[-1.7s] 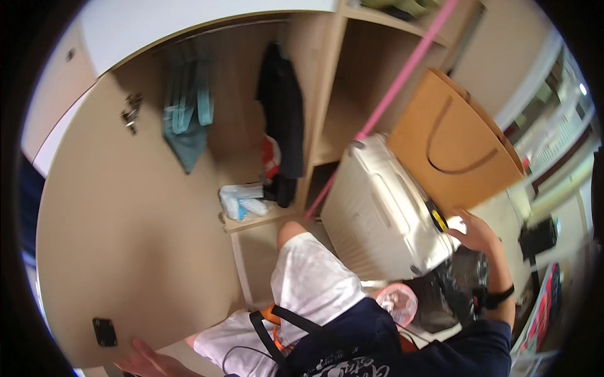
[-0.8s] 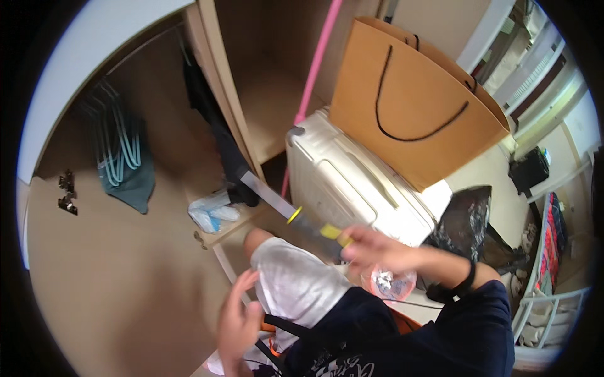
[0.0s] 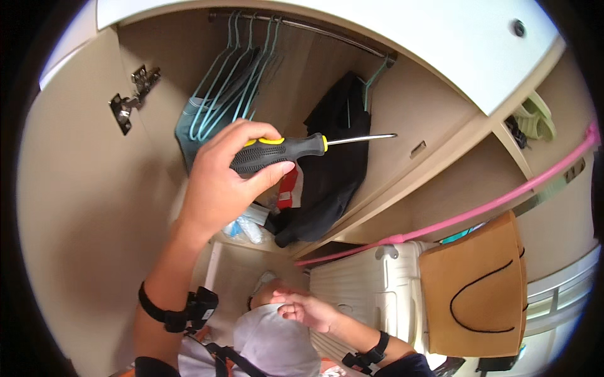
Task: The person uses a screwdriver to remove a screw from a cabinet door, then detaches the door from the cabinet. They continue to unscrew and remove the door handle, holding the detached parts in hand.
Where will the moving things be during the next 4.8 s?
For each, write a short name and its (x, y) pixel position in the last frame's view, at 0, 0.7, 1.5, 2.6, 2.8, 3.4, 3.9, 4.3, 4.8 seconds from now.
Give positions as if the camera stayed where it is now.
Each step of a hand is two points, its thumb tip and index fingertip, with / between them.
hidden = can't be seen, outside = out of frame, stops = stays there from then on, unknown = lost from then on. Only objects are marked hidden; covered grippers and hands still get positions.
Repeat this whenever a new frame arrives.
black and yellow screwdriver: (302, 147) (321, 145) (321, 144) (317, 140) (318, 136) (333, 141) (332, 139) (335, 130) (342, 133)
left hand: (282, 168)/(273, 140) (307, 166)/(303, 136) (305, 164)/(301, 136) (306, 168)/(310, 132) (309, 157)/(310, 126) (323, 135)/(301, 147) (317, 151)/(311, 126) (326, 140)/(305, 128) (331, 132)/(307, 132)
right hand: (285, 295)/(275, 294) (293, 295)/(283, 294) (290, 299)/(282, 298) (292, 293)/(283, 293) (292, 295)/(283, 294) (292, 292)/(284, 291) (293, 293)/(284, 292) (295, 290)/(286, 290) (301, 280)/(294, 277)

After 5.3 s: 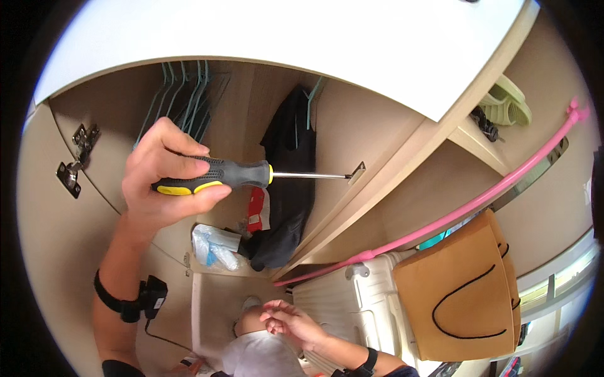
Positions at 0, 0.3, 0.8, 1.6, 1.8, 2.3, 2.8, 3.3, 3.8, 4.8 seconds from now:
black and yellow screwdriver: (245, 174) (247, 172) (251, 174) (260, 165) (266, 153) (260, 162) (257, 172) (235, 144) (242, 152) (258, 173)
left hand: (222, 185)/(198, 172) (217, 151)/(203, 164) (232, 193)/(215, 165) (226, 176)/(224, 146) (233, 168)/(231, 134) (242, 178)/(230, 144) (244, 170)/(216, 189) (207, 155)/(213, 119) (217, 150)/(219, 123) (226, 163)/(225, 158)
right hand: (271, 311)/(265, 307) (294, 245)/(292, 212) (298, 174)/(277, 165) (316, 174)/(302, 160) (326, 168)/(310, 155) (323, 171)/(305, 159) (273, 183)/(277, 144) (262, 155)/(266, 133) (273, 154)/(269, 138) (275, 176)/(276, 152)

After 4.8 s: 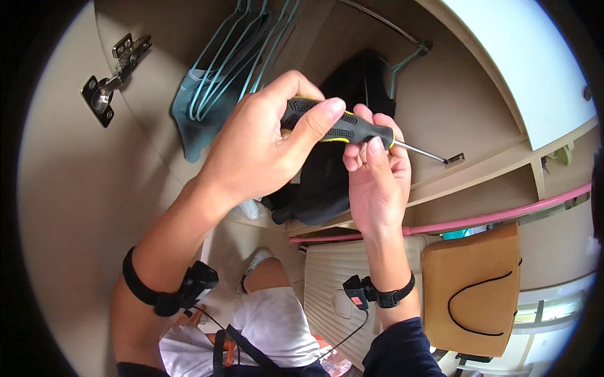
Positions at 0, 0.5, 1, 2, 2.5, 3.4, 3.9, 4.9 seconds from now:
black and yellow screwdriver: (361, 131) (360, 132) (361, 122) (352, 119) (349, 123) (352, 116) (344, 124) (336, 121)
small metal latch plate: (454, 160) (454, 160) (454, 160) (454, 160) (454, 160) (449, 153) (446, 152) (439, 146)
left hand: (332, 111)/(322, 105) (330, 104)/(321, 91) (325, 86)/(312, 74) (315, 103)/(307, 85) (310, 102)/(301, 66) (315, 85)/(309, 74) (305, 93)/(292, 92) (288, 94)/(284, 94)
right hand: (378, 139)/(378, 114) (391, 142)/(385, 115) (385, 139)/(382, 109) (386, 136)/(382, 111) (448, 169)/(430, 139) (439, 164)/(437, 144) (438, 163)/(436, 147) (436, 157)/(430, 146)

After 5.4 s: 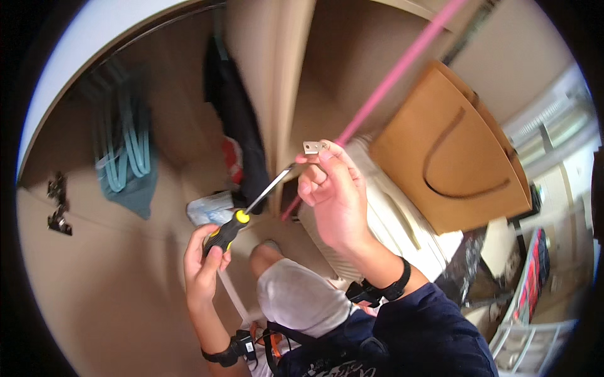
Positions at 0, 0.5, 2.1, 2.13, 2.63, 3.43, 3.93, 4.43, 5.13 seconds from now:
black and yellow screwdriver: (236, 224) (240, 270) (229, 289) (228, 289) (291, 337) (240, 345) (244, 345) (238, 347) (251, 342)
small metal latch plate: (313, 148) (425, 223) (426, 221) (426, 221) hidden hidden hidden hidden hidden
left hand: (218, 246)/(216, 227) (227, 297)/(224, 272) (218, 317)/(212, 298) (216, 319)/(210, 300) (276, 357)/(267, 339) (258, 369)/(257, 361) (260, 370)/(256, 357) (256, 371)/(252, 359) (271, 366)/(256, 352)
right hand: (328, 151)/(313, 148) (430, 225)/(430, 226) (440, 210)/(439, 211) (434, 214)/(433, 215) (336, 306)/(325, 302) (281, 94)/(267, 36) (292, 97)/(278, 67) (302, 141)/(307, 124) (268, 367)/(247, 348)

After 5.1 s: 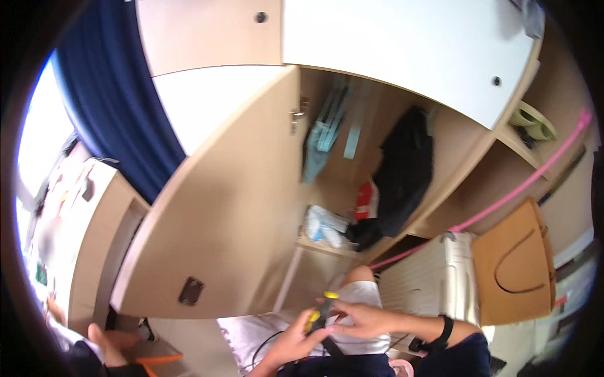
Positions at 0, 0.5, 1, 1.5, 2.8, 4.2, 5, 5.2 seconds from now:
black and yellow screwdriver: (326, 305) (338, 283) (337, 293) (323, 296) (320, 302) (358, 303) (355, 316) (353, 317)
wooden cabinet door: (222, 207) (222, 207) (233, 204) (252, 188) (261, 181) (202, 208) stops
left hand: (323, 333)/(317, 318) (174, 361)/(128, 332) (205, 289)/(195, 284) (210, 284)/(197, 278) (213, 284)/(192, 276) (188, 309)/(184, 291) (189, 294)/(187, 287) (171, 321)/(170, 277)
right hand: (331, 326)/(323, 305) (332, 303)/(328, 298) (343, 314)/(352, 298) (340, 323)/(353, 297) (338, 332)/(359, 294) (372, 314)/(382, 301) (369, 320)/(375, 309) (368, 320)/(373, 309)

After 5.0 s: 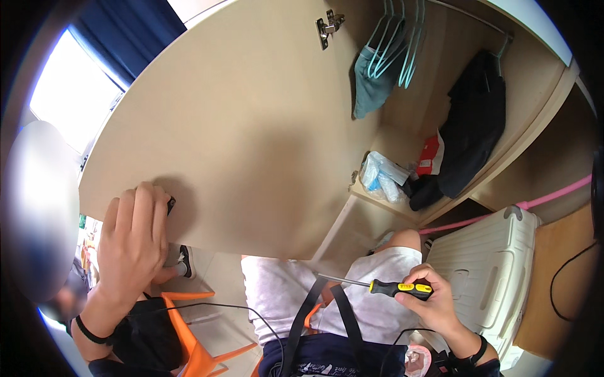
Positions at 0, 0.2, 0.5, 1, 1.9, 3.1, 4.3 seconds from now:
black and yellow screwdriver: (381, 287) (379, 287) (377, 289) (373, 290) hidden (382, 294) (411, 264)
left hand: (163, 211)/(156, 199) (157, 243)/(153, 191) (152, 203)/(145, 199) (152, 184)/(140, 202) (521, 308)/(522, 309) (161, 263)/(148, 257) (172, 222)/(120, 200)
right hand: (397, 298)/(408, 285) (396, 298)/(406, 285) (393, 298)/(403, 286) (387, 299)/(396, 289) (352, 315)/(349, 304) (401, 294)/(405, 289) (431, 267)/(426, 257)

